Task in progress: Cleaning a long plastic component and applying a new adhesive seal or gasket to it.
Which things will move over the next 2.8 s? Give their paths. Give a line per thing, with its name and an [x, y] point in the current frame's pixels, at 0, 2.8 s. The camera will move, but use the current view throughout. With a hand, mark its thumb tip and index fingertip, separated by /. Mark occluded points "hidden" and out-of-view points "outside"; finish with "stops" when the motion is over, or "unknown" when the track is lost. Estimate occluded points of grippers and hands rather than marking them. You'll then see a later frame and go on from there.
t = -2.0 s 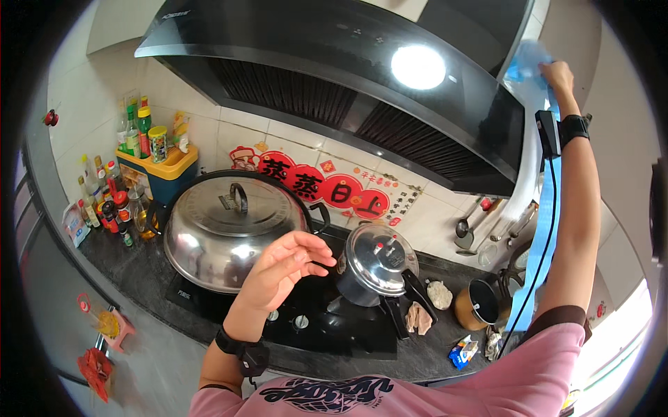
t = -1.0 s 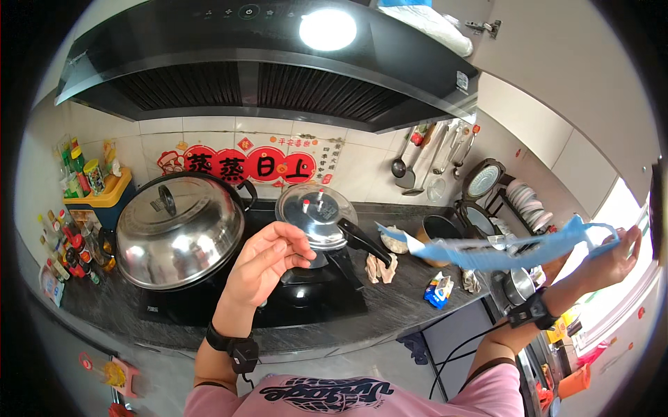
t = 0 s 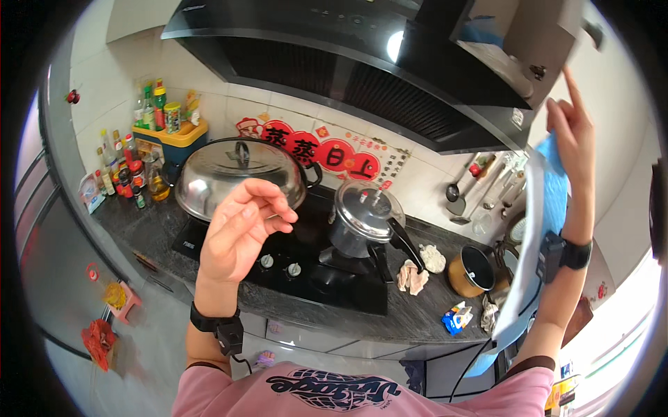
long blue and white liner strip: [543, 224] [551, 357]
left hand: [247, 208]/[274, 190] [514, 370]/[564, 240]
right hand: [552, 102]/[559, 69] [581, 394]/[602, 328]

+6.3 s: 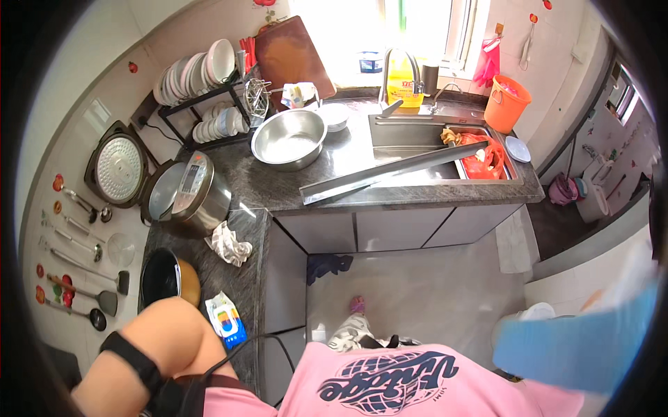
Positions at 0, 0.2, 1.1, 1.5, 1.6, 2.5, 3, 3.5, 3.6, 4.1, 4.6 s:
long blue and white liner strip: [574, 344] [535, 233] [437, 167] [417, 195] [410, 200] [375, 208] [383, 196] [398, 191] [399, 189] [402, 179] [406, 180]
long dark gray grease tray: [397, 170] [397, 170] [397, 170] [397, 170] [397, 170] [397, 170] [397, 170] [397, 170] [397, 170] [406, 164] [410, 166]

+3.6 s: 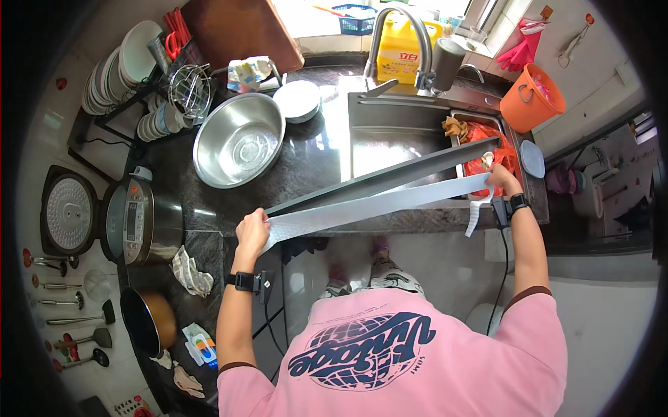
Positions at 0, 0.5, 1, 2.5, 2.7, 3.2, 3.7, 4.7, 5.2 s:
long blue and white liner strip: [381, 204] [387, 187] [392, 188] [387, 198] [381, 217] [379, 221] [376, 216] [418, 215] [419, 215]
long dark gray grease tray: [388, 177] [392, 172] [393, 174] [373, 199] [371, 216] [375, 216] [372, 213] [381, 206] [381, 206]
left hand: [269, 224]/[264, 219] [264, 224]/[258, 220] [264, 225]/[259, 220] [235, 225]/[239, 221] [236, 221]/[241, 219] [252, 211]/[256, 209] [290, 219]/[288, 198] [360, 225]/[359, 208] [359, 224]/[358, 208]
right hand: [488, 183]/[487, 177] [479, 161]/[479, 158] [483, 165]/[480, 162] [488, 163]/[485, 162] [496, 192]/[493, 190] [497, 206]/[496, 205] [499, 203]/[498, 202] [511, 212]/[514, 211] [513, 212]/[515, 213]

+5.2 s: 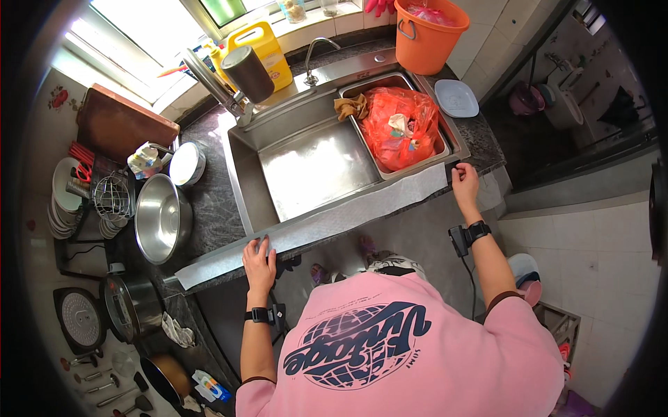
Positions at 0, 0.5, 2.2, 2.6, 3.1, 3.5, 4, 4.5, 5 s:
long blue and white liner strip: [328, 222] [323, 225] [312, 230] [308, 231] [293, 233] [286, 237] [282, 225] [275, 246] [276, 249]
long dark gray grease tray: [325, 213] [325, 213] [325, 213] [325, 213] [325, 213] [325, 213] [304, 198] [303, 214] [305, 216]
left hand: [272, 252]/[266, 238] [277, 252]/[269, 238] [347, 244]/[342, 219] [297, 247]/[285, 236] [256, 262]/[237, 254] [250, 264]/[233, 258] [226, 279]/[212, 277] [216, 270]/[220, 274] [214, 268]/[221, 273]
right hand: [452, 170]/[456, 170] [441, 174]/[448, 172] [384, 218]/[376, 205] [388, 215]/[380, 201] [388, 212]/[380, 200] [319, 215]/[306, 203] [315, 202]/[311, 201] [313, 218]/[311, 217] [310, 226]/[309, 224]

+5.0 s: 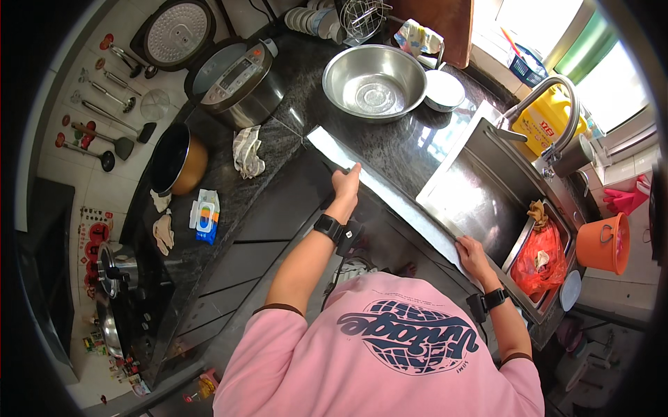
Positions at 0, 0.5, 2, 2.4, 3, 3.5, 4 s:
long dark gray grease tray: [426, 216] [429, 211] [429, 222] [425, 234] [429, 220] [433, 219] [434, 216]
left hand: [358, 164]/[351, 172] [330, 160]/[324, 157] [373, 182]/[379, 162] [384, 190]/[388, 181] [381, 179]/[383, 178] [374, 203]/[372, 179] [376, 196]/[364, 169]
right hand: [459, 245]/[458, 241] [466, 248]/[466, 246] [465, 248]/[467, 248] [464, 242]/[463, 238] [470, 243]/[468, 233] stops

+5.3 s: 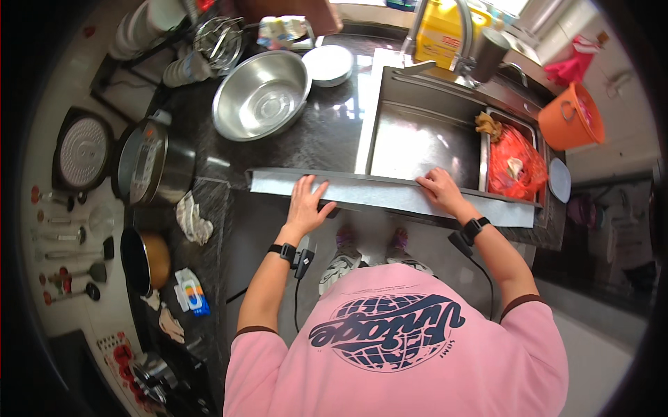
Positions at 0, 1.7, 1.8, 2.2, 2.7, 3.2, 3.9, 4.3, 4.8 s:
long blue and white liner strip: [390, 196] [429, 199] [426, 200] [402, 196] [384, 194] [320, 203] [270, 234] [289, 243] [312, 221]
long dark gray grease tray: [391, 185] [418, 188] [418, 188] [400, 185] [384, 182] [324, 189] [272, 216] [288, 227] [312, 206]
left hand: [334, 204]/[325, 183] [327, 208]/[324, 184] [327, 207]/[324, 184] [328, 197]/[318, 180] [296, 192]/[290, 189] [233, 201]/[241, 200] [193, 269]/[205, 242] [231, 270]/[224, 248] [240, 238]/[237, 224]
right hand: [425, 188]/[420, 180] [520, 203]/[534, 196] [513, 200]/[526, 191] [470, 198]/[469, 189] [475, 189]/[475, 186] [437, 187]/[445, 187] [398, 180]/[400, 177] [403, 186]/[401, 183] [413, 186]/[413, 183]

